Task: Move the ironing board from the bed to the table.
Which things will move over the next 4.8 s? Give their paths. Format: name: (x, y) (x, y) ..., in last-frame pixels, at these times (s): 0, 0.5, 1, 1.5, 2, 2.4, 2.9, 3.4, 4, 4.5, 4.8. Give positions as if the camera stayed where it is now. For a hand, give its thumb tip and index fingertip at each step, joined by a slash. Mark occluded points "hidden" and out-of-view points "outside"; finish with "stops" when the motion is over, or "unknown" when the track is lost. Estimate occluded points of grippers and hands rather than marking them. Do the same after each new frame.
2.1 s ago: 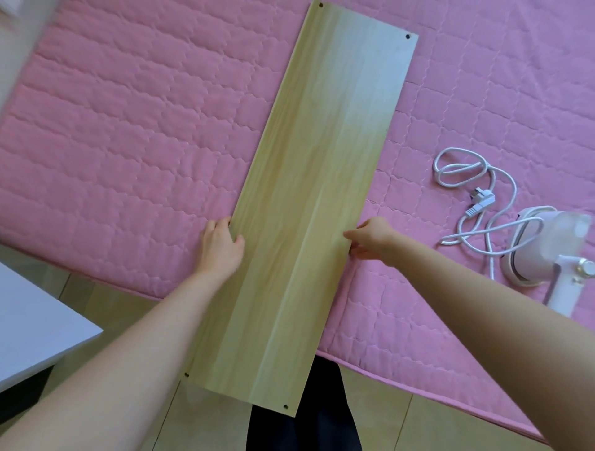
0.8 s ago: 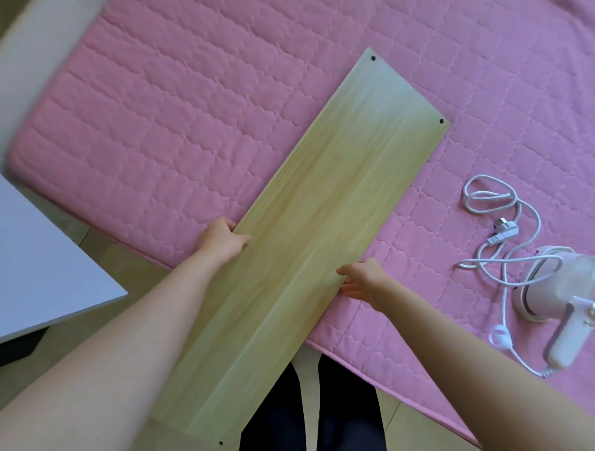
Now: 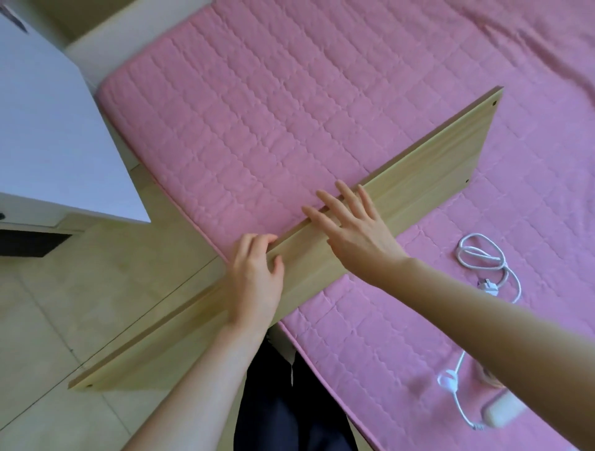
long wooden board: (311, 260) (308, 277) (311, 296) (196, 383) outside outside hidden hidden hidden hidden hidden
left hand: (274, 259)/(274, 241) (259, 296)/(261, 270) (252, 353)/(276, 297) outside/(93, 424) outside unknown
right hand: (341, 233)/(312, 205) (366, 233)/(324, 227) (406, 256)/(346, 257) (338, 321)/(250, 330) outside outside unknown

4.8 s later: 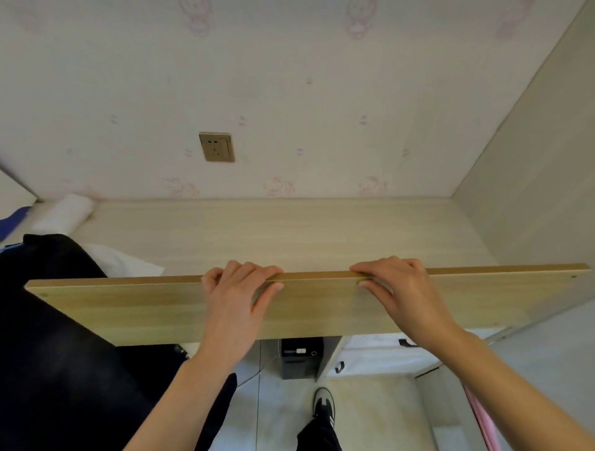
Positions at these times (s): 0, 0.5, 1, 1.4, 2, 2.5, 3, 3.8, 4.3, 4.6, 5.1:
long wooden board: (311, 307) (345, 256) (344, 252) (335, 249) (332, 264) (324, 264) (315, 265) (313, 267) (313, 262) (314, 262) (319, 263)
left hand: (281, 281)/(281, 272) (315, 231)/(315, 226) (314, 233)/(314, 226) (293, 244)/(285, 214) (274, 270)/(259, 246) (269, 269)/(252, 252) (259, 270)/(243, 254) (258, 276)/(244, 256) (259, 268)/(247, 250) (260, 269)/(248, 252) (270, 271)/(256, 257)
right hand: (362, 283)/(353, 270) (376, 234)/(365, 228) (370, 231)/(359, 226) (353, 227)/(350, 213) (339, 254)/(339, 229) (329, 252)/(329, 231) (320, 253)/(321, 232) (353, 271)/(357, 253) stops

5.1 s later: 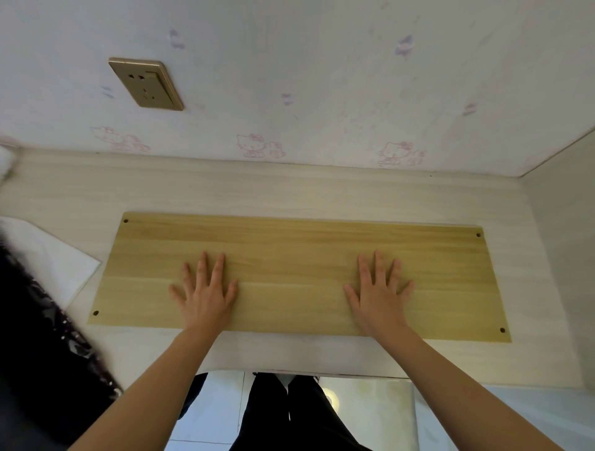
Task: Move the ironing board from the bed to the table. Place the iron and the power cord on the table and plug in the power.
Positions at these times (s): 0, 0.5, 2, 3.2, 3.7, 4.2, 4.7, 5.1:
left hand: (233, 279)/(219, 255) (271, 326)/(260, 300) outside outside outside outside outside outside
right hand: (347, 284)/(363, 257) (347, 334)/(349, 302) outside outside outside outside outside outside

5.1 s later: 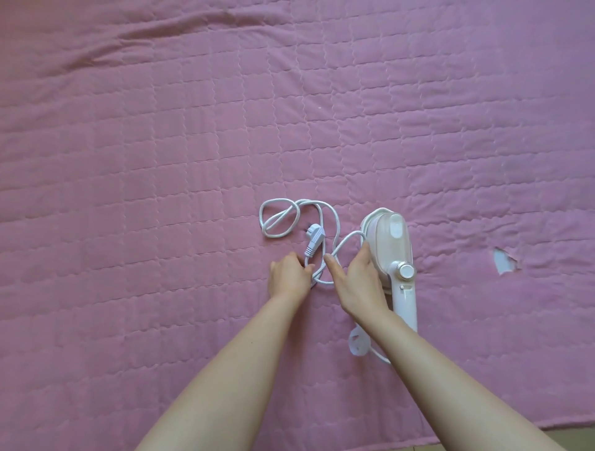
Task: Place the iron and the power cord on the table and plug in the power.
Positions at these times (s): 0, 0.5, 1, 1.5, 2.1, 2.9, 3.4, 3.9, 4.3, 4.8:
small white handheld iron: (395, 260) (395, 260) (395, 260) (395, 260) (395, 260) (395, 260) (395, 261) (411, 259) (432, 260) (446, 269)
white power cord with plug: (314, 242) (308, 234) (318, 232) (319, 242) (319, 264) (327, 269) (340, 278) (357, 281) (362, 286) (332, 327)
white iron rest plate: (384, 251) (384, 251) (384, 251) (384, 251) (384, 251) (384, 251) (384, 251) (381, 251) (384, 257) (363, 278)
left hand: (309, 263)/(304, 269) (290, 222)/(287, 227) (311, 209)/(307, 211) (299, 225)/(300, 225) (341, 248)/(315, 247) (326, 253)/(318, 253) (352, 263)/(340, 261) (370, 266)/(361, 264) (376, 269)/(365, 269) (342, 298)/(334, 294)
right hand: (327, 255)/(364, 239) (322, 251)/(349, 228) (323, 251)/(354, 234) (324, 251)/(356, 232) (323, 274)/(333, 249) (390, 277)/(389, 270) (390, 293)/(403, 294) (417, 292)/(433, 297) (439, 294)/(455, 296) (465, 321)/(483, 344)

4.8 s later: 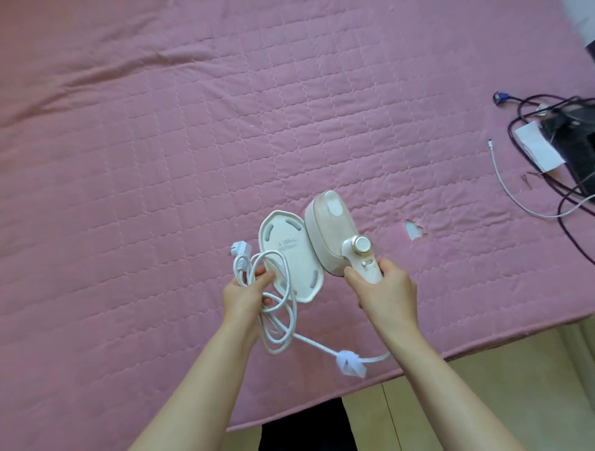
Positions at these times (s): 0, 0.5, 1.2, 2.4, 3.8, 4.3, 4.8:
small white handheld iron: (341, 238) (289, 276) outside hidden hidden hidden hidden
white power cord with plug: (271, 298) (185, 377) outside hidden hidden hidden hidden
white iron rest plate: (290, 257) (206, 301) outside hidden hidden hidden hidden
left hand: (274, 274)/(268, 272) (178, 336)/(166, 335) outside unknown
right hand: (350, 270)/(365, 285) (312, 345)/(338, 359) outside unknown

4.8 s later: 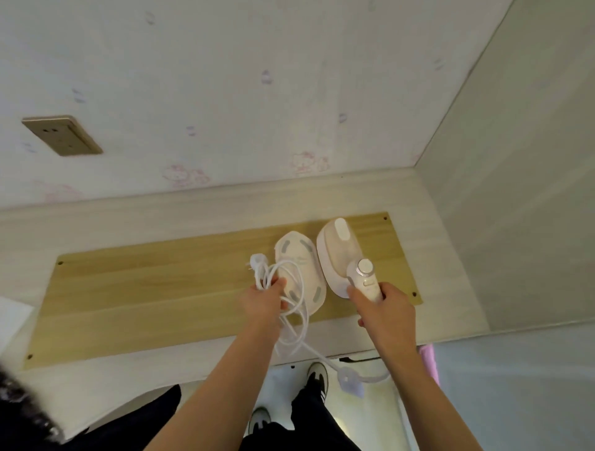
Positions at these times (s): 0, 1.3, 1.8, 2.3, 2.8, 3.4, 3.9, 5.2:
small white handheld iron: (347, 260) (355, 250) (335, 253) (322, 261) (318, 259) stops
white power cord with plug: (286, 299) (309, 288) (284, 288) (250, 280) (229, 275) (207, 269) (183, 268) (131, 258)
white iron rest plate: (300, 272) (322, 262) (310, 261) stops
left hand: (282, 280)/(280, 282) (306, 272)/(304, 271) (280, 272)/(279, 275) (242, 262)/(250, 263) (221, 257)/(226, 257) (205, 245)/(201, 243) (133, 242)/(141, 239) (45, 208)/(52, 208)
right hand: (349, 287)/(361, 300) (357, 271)/(369, 280) (335, 274)/(347, 287) (319, 282)/(331, 292) (310, 279)/(326, 289) (238, 289)/(240, 292) (255, 259)/(253, 268) (180, 247)/(178, 256)

